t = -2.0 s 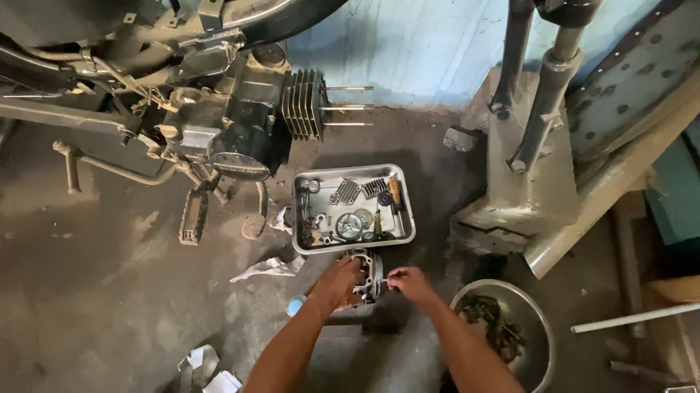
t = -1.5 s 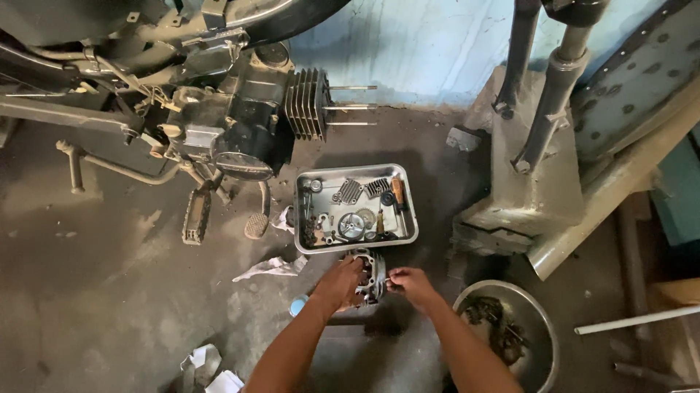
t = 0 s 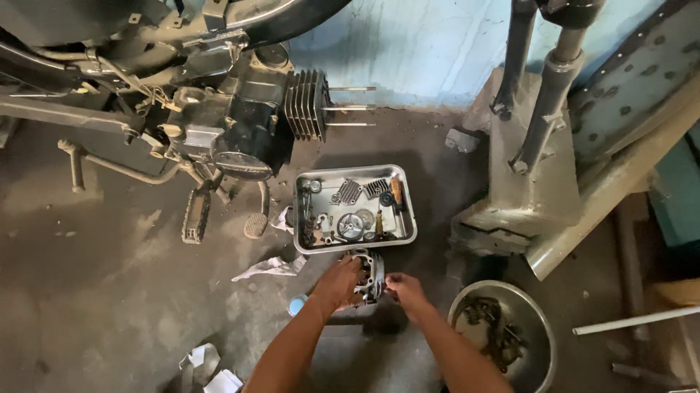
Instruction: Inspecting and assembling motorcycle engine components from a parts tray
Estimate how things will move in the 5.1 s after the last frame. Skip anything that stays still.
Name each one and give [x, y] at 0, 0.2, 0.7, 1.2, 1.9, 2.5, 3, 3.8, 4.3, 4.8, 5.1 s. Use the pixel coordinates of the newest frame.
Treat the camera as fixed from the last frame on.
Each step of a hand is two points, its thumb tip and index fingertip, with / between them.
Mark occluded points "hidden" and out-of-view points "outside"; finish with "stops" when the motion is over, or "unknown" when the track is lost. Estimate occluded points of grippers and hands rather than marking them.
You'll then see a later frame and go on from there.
right hand: [385, 280]/[387, 277] [385, 280]/[387, 276] [391, 279]/[389, 277] [394, 266]/[390, 274] [404, 268]/[400, 273] [404, 268]/[397, 273] [400, 267]/[395, 273] [399, 270]/[394, 277] [387, 284]/[383, 286] [377, 295]/[387, 277] [385, 289]/[385, 266]

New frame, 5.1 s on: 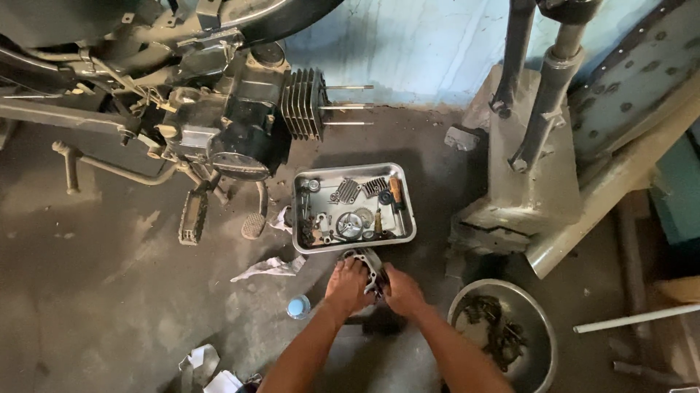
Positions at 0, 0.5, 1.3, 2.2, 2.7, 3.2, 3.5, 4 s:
short steel rocker shaft pin: hidden hidden hidden hidden hidden [383, 272] [381, 279] [377, 290]
left hand: [369, 297]/[362, 274] [375, 297]/[362, 272] [354, 295]/[360, 277] [365, 295]/[361, 276] [373, 292]/[360, 280] [357, 283]/[351, 284] [359, 284]/[356, 286] [355, 279]/[347, 284]
right hand: [385, 289]/[386, 266] [385, 293]/[391, 300] [378, 289]/[373, 295] [381, 283]/[383, 283] [375, 266]/[377, 269] [376, 268]/[374, 271] [390, 272]/[389, 275] [388, 289]/[383, 288]

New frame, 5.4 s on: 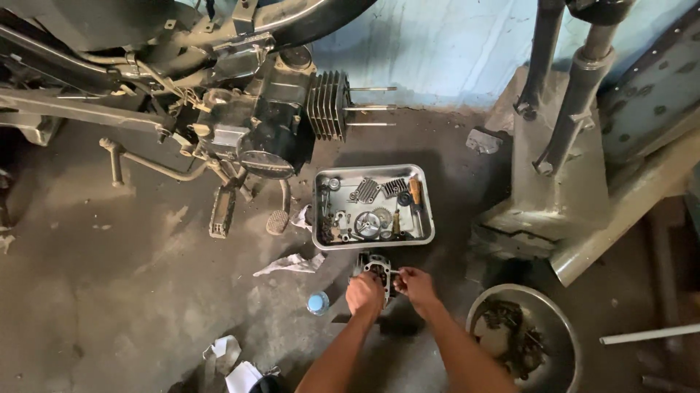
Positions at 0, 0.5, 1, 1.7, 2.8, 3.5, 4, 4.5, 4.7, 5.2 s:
left hand: [378, 279]/[373, 285] [379, 280]/[371, 284] [380, 282]/[378, 286] [378, 284]/[373, 288] [378, 285]/[376, 284] [372, 289]/[368, 288] [376, 293]/[376, 281] [376, 294]/[374, 261] [375, 294]/[378, 256] [375, 289]/[379, 260]
right hand: [402, 270]/[398, 271] [399, 266]/[396, 279] [397, 266]/[394, 278] [398, 269]/[395, 276] [395, 267]/[396, 263] [378, 261]/[378, 258] [378, 261]/[379, 259] [381, 263]/[378, 261] [388, 255]/[387, 253] [393, 274]/[396, 272]

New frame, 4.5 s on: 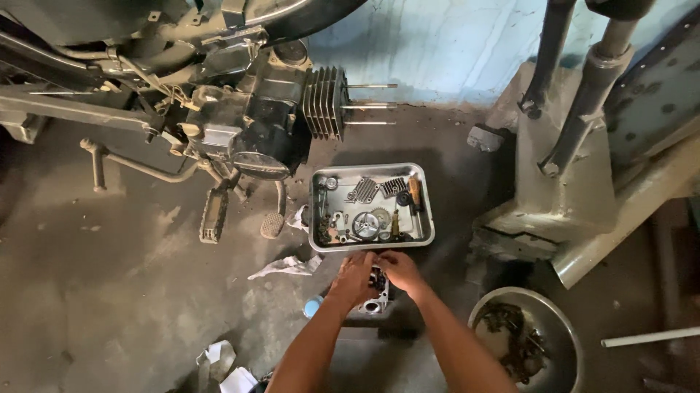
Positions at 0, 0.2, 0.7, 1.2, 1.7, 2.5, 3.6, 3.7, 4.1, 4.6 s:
right hand: [379, 262]/[376, 261] [386, 255]/[385, 253] [391, 274]/[393, 272] [393, 270]/[394, 269] [386, 290]/[389, 282] [384, 288]/[386, 272] [383, 286]/[385, 282] [382, 286]/[385, 280] [389, 278]/[392, 269] [393, 274]/[397, 269]

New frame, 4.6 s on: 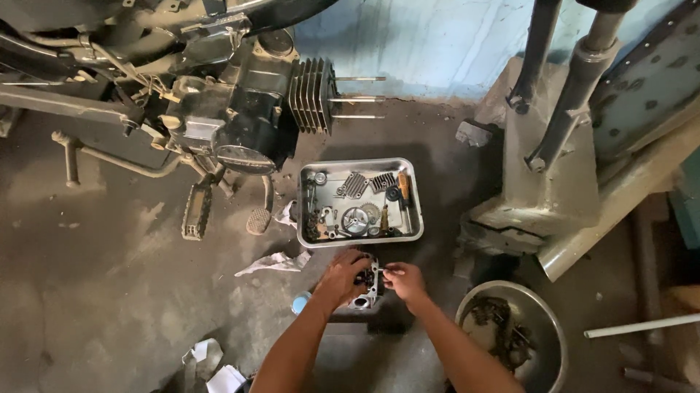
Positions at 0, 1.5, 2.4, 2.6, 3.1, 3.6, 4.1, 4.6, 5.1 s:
left hand: [365, 287]/[369, 267] [362, 290]/[365, 255] [363, 287]/[364, 257] [364, 288]/[363, 253] [364, 287]/[366, 258] [367, 289]/[366, 256] [366, 289]/[367, 259] [364, 289]/[367, 257] [367, 289]/[366, 265]
right hand: [383, 271]/[387, 266] [384, 264]/[382, 274] [384, 262]/[380, 269] [385, 262]/[380, 272] [384, 258]/[382, 270] [378, 264]/[380, 272] [371, 280]/[374, 264] [367, 277]/[375, 265] [383, 268]/[384, 267]

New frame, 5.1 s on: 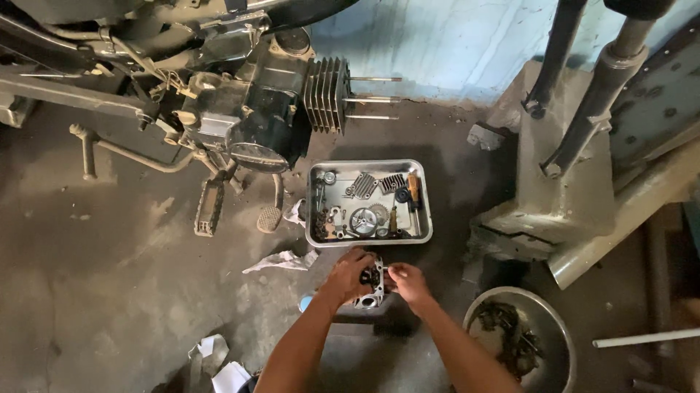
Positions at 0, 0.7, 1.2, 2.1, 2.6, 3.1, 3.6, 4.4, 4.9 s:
left hand: [372, 288]/[372, 264] [373, 288]/[373, 252] [371, 292]/[375, 259] [363, 280]/[375, 253] [362, 279]/[377, 254] [357, 272]/[374, 253] [360, 273]/[375, 255] [370, 280]/[362, 271] [373, 282]/[368, 282]
right hand: [388, 268]/[389, 267] [393, 267]/[390, 265] [389, 266]/[385, 271] [374, 284]/[378, 277] [369, 288]/[377, 280] [377, 281]/[381, 279] [391, 270]/[391, 276] [396, 263]/[396, 268] [393, 263]/[394, 269]

